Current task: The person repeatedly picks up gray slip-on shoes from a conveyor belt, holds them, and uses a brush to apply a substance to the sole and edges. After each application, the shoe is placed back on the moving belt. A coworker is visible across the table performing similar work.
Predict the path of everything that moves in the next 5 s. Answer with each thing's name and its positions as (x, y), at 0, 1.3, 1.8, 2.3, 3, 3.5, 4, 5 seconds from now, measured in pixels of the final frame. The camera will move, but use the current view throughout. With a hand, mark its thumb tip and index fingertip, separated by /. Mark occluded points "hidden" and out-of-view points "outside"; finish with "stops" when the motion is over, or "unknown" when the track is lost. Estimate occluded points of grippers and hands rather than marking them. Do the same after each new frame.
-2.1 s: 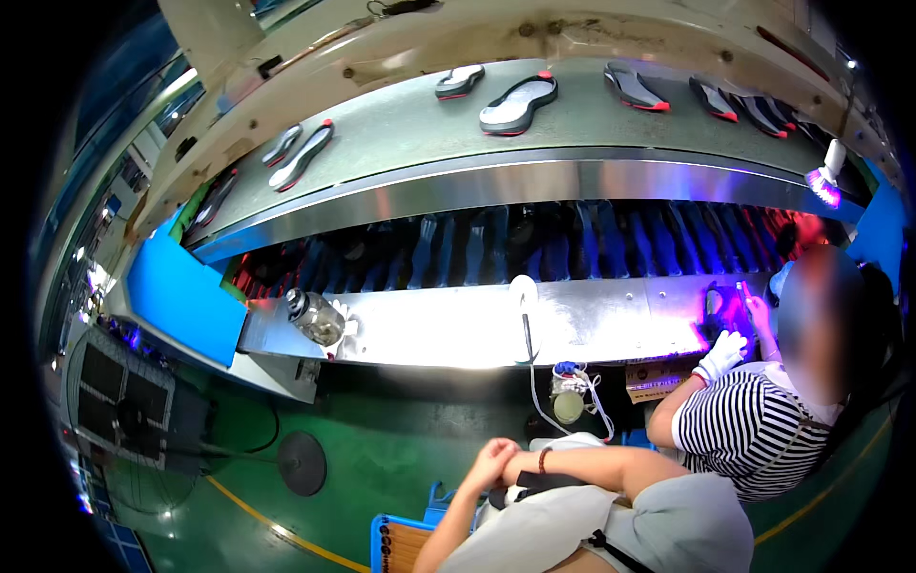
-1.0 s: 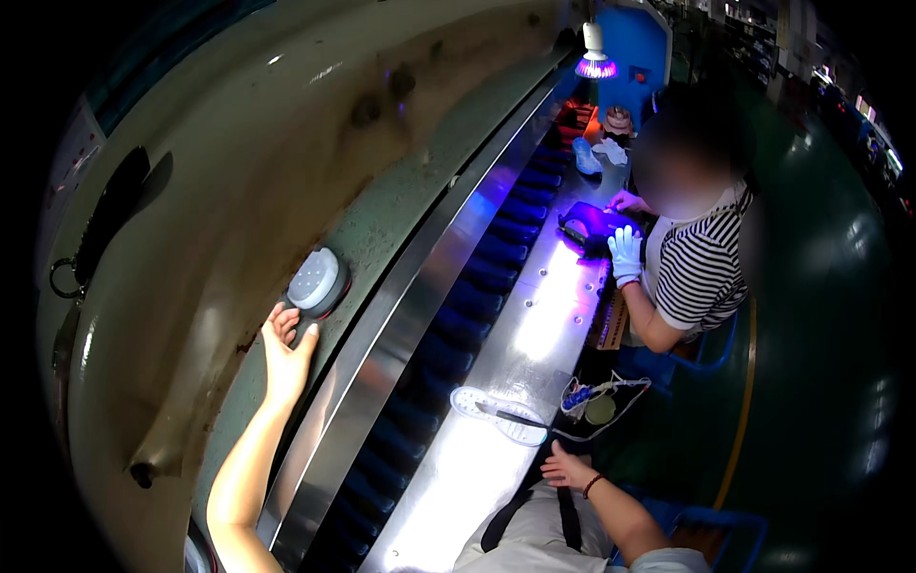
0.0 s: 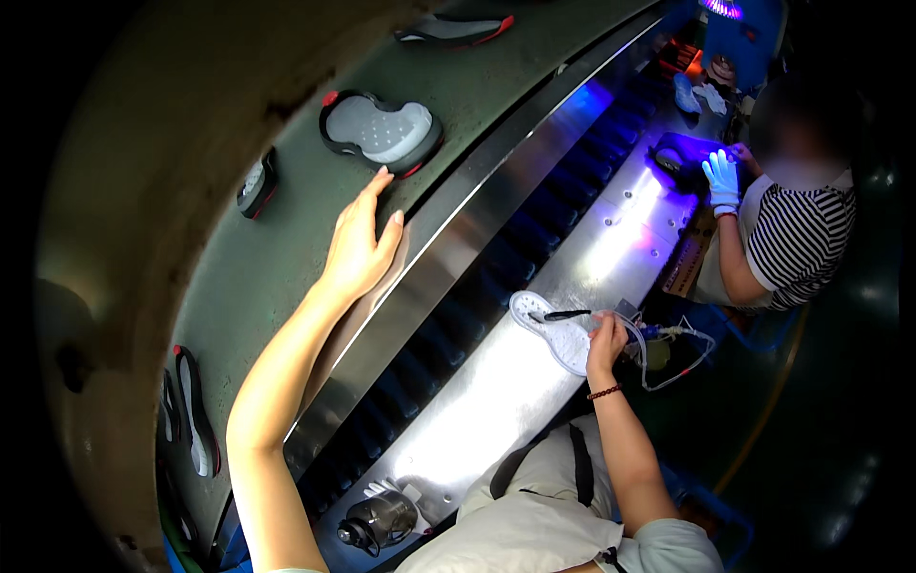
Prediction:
black-handled glue brush with hose: (567, 314) (575, 349) (591, 343) (603, 350) (537, 403) (529, 371) (612, 427) (613, 431)
gray and black shoe sole with red toe: (455, 29) (501, 52) (520, 182) (473, 463) (509, 468) (557, 454) (519, 454) (488, 466)
left hand: (397, 217)/(386, 176) (530, 87)/(510, 90) (524, 270)/(513, 232) (420, 537)/(474, 453) (428, 505)/(466, 448) (484, 480)/(527, 433) (448, 495)/(472, 439) (415, 528)/(448, 438)
right hand: (606, 314)/(594, 316) (577, 347)/(567, 336) (591, 350)/(585, 338) (600, 365)/(594, 355) (537, 473)/(520, 462) (527, 446)/(515, 440) (613, 490)/(597, 487) (621, 495)/(603, 496)

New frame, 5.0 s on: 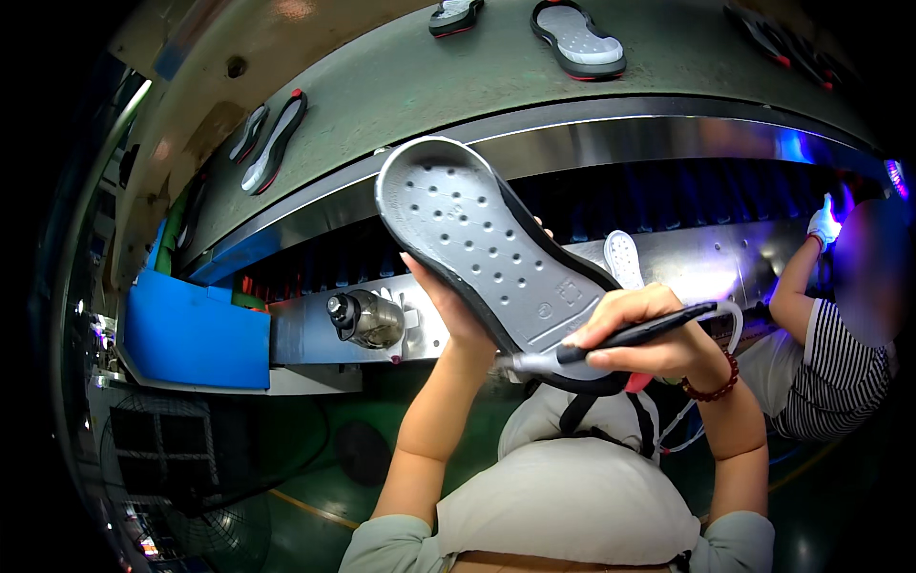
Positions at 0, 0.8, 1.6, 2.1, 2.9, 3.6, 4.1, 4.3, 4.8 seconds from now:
black-handled glue brush with hose: (608, 340) (634, 333) (615, 320) (594, 321) (604, 297) (649, 332) (658, 290) (678, 322) (628, 219)
gray and black shoe sole with red toe: (501, 265) (503, 253) (535, 194) (529, 174) (584, 179) (583, 303) (561, 288) (516, 271) (567, 295)
left hand: (405, 253)/(498, 205) (400, 226)/(463, 191) (453, 270)/(513, 238) (451, 234)/(489, 208) (471, 230)/(522, 210) (538, 265)/(558, 273) (486, 264)/(517, 256) (451, 250)/(498, 239) (505, 249)/(597, 251)
right hand: (596, 359)/(583, 343) (631, 348)/(624, 329) (620, 327)/(610, 310) (597, 332)/(588, 313) (596, 317)/(583, 301) (637, 354)/(618, 345) (651, 309)/(636, 293) (671, 349)/(662, 324) (614, 219)/(607, 207)

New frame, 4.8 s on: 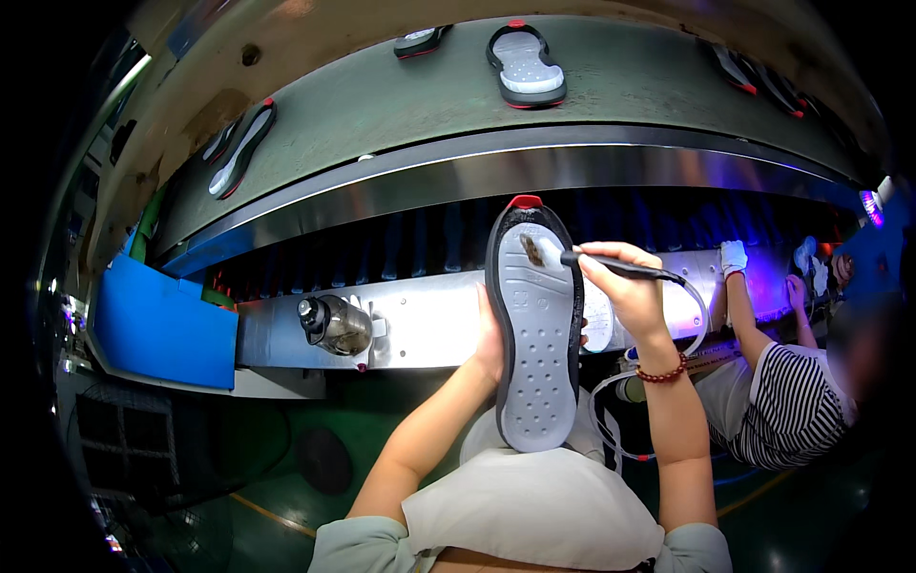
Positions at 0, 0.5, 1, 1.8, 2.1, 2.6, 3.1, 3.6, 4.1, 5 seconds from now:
black-handled glue brush with hose: (598, 262) (583, 364) (590, 301) (616, 347) (623, 351) (602, 337) (596, 377) (626, 373) (645, 386) (643, 356)
gray and black shoe sole with red toe: (535, 327) (511, 318) (519, 305) (457, 256) (465, 254) (506, 212) (577, 295) (563, 339) (539, 355) (517, 349)
left hand: (479, 280)/(567, 286) (445, 278)/(528, 274) (447, 272)/(523, 262) (370, 254)/(471, 187) (371, 243)/(473, 186) (421, 257)/(515, 234) (529, 290)/(558, 293) (540, 316)/(554, 321) (491, 336)/(504, 335) (456, 339)/(470, 340)
right hand: (585, 262)/(580, 249) (568, 375)/(563, 358) (571, 317)/(565, 299) (602, 367)/(596, 347) (608, 370)/(601, 348) (611, 344)/(604, 326) (587, 399)/(575, 385) (622, 396)/(603, 388) (641, 403)/(628, 392) (637, 372)/(623, 358)

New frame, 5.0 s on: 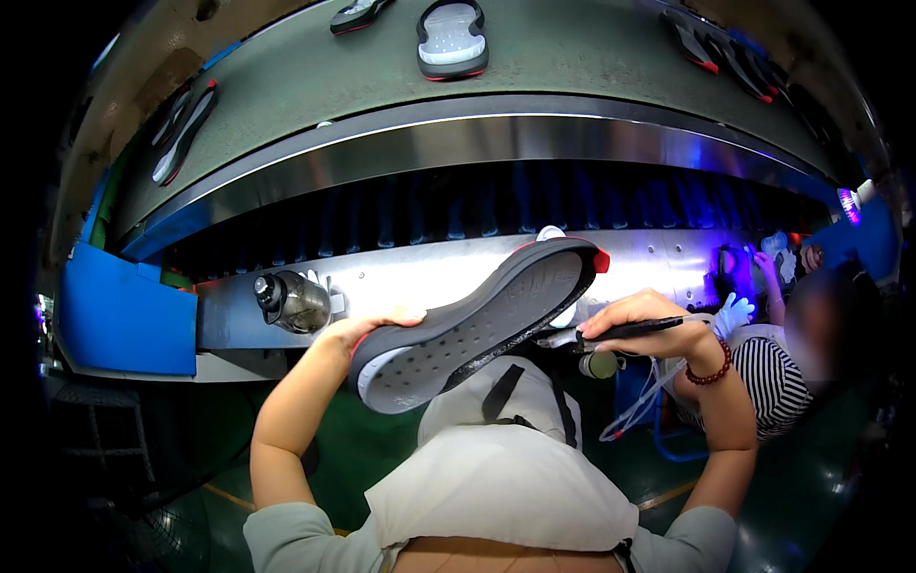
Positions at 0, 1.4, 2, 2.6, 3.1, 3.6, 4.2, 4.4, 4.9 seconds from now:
black-handled glue brush with hose: (608, 332) (585, 358) (619, 306) (635, 315) (631, 315) (598, 302) (594, 326) (601, 336) (562, 321)
gray and black shoe sole with red toe: (479, 325) (489, 284) (629, 32) hidden hidden hidden hidden hidden (609, 30)
gray and black shoe sole with red toe: (690, 43) (690, 43) (690, 43) hidden hidden (647, 115) (501, 175) (490, 221) (476, 338)
left hand: (416, 317)/(431, 317) (439, 276)/(473, 292) (556, 9)/(605, 24) (572, 11)/(567, 17) (678, 84)/(671, 74) (562, 163)/(559, 150) (420, 234)/(450, 209) (433, 277)/(466, 236) (425, 266)/(502, 255)
right hand: (602, 348)/(588, 333) (589, 353)/(587, 346) (620, 302)/(614, 297) (636, 312)/(632, 308) (633, 313)/(628, 308) (594, 306)/(595, 294) (592, 326)/(596, 316) (603, 339)/(606, 329) (568, 328)/(564, 308)

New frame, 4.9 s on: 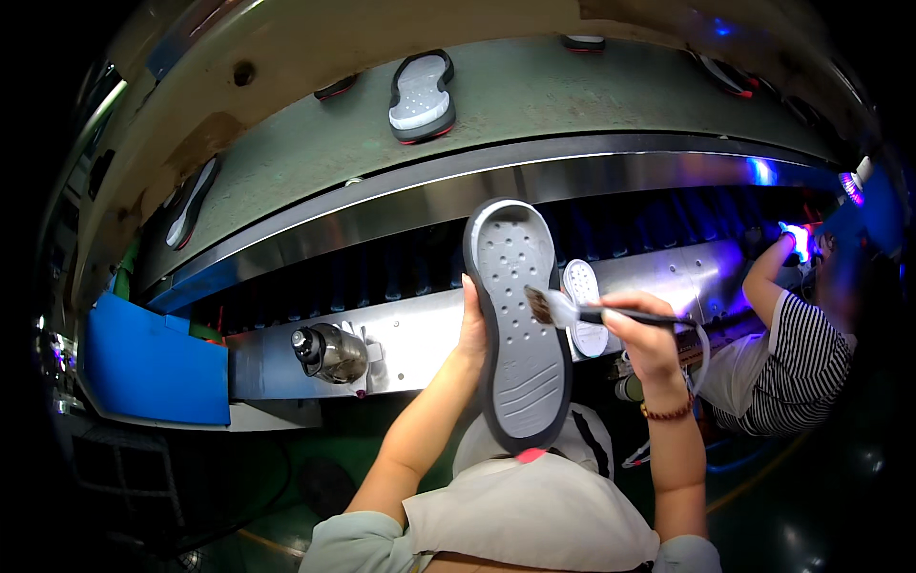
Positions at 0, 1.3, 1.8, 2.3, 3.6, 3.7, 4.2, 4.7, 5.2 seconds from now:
black-handled glue brush with hose: (604, 314) (613, 352) (625, 371) (638, 350) (606, 338) (612, 340) (607, 379) (636, 354) (655, 320)
gray and black shoe sole with red toe: (518, 327) (546, 348) (535, 294) (513, 265) (559, 178) (568, 175) (576, 190) (601, 292) (586, 305)
left hand: (459, 278)/(534, 268) (451, 297)/(520, 275) (423, 271)/(510, 232) (398, 246)/(465, 205) (482, 264)/(527, 245) (484, 263)/(528, 245) (485, 241)/(532, 236) (550, 292)/(570, 306) (511, 305)/(533, 312)
right hand: (612, 320)/(604, 301) (594, 368)/(585, 352) (611, 380)/(604, 365) (627, 368)/(623, 351) (604, 351)/(600, 334) (609, 351)/(604, 333) (603, 389)/(591, 372) (628, 373)/(613, 364) (649, 346)/(636, 333)

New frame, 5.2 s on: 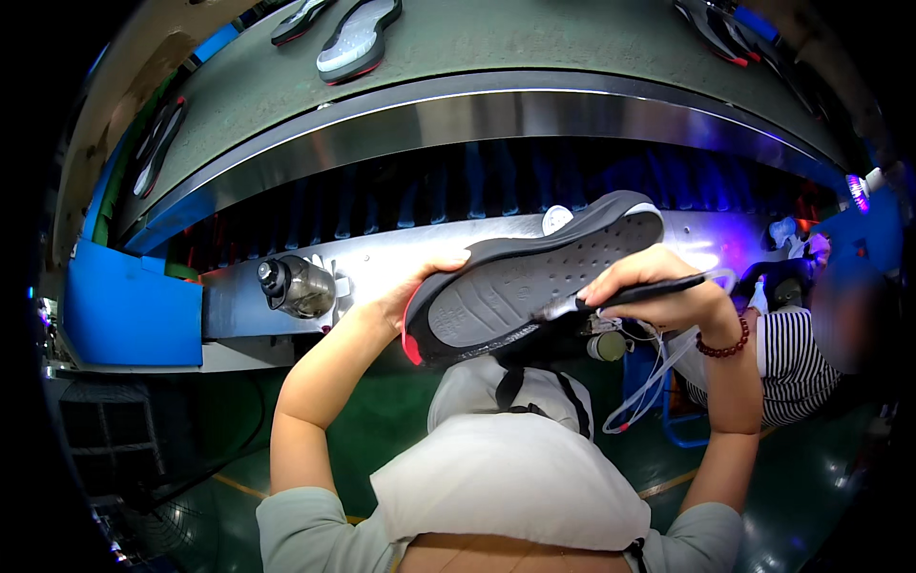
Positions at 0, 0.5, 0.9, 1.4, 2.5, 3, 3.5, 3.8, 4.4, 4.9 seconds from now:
black-handled glue brush with hose: (618, 297) (594, 273) (592, 223) (610, 236) (587, 349) (602, 309) (585, 329) (606, 339) (622, 324) (640, 363)
gray and black shoe sole with red toe: (532, 282) (519, 264) (540, 278) (532, 275) (462, 188) (482, 175) (569, 215) (566, 285) (531, 298) (501, 307)
left hand: (462, 259)/(489, 265) (451, 216)/(526, 223) (481, 234)/(549, 245) (465, 226)/(547, 237) (356, 194)/(468, 142) (368, 194)/(474, 153) (475, 245)/(516, 229) (522, 267)/(544, 275) (473, 277)/(487, 278) (408, 298)/(427, 288)
right hand: (608, 322)/(596, 307) (590, 283)/(586, 265) (577, 226)/(577, 213) (591, 258)/(589, 243) (583, 364)/(581, 343) (607, 323)/(602, 304) (577, 350)/(569, 331) (595, 369)/(580, 355) (614, 353)/(601, 340) (629, 371)/(618, 358)

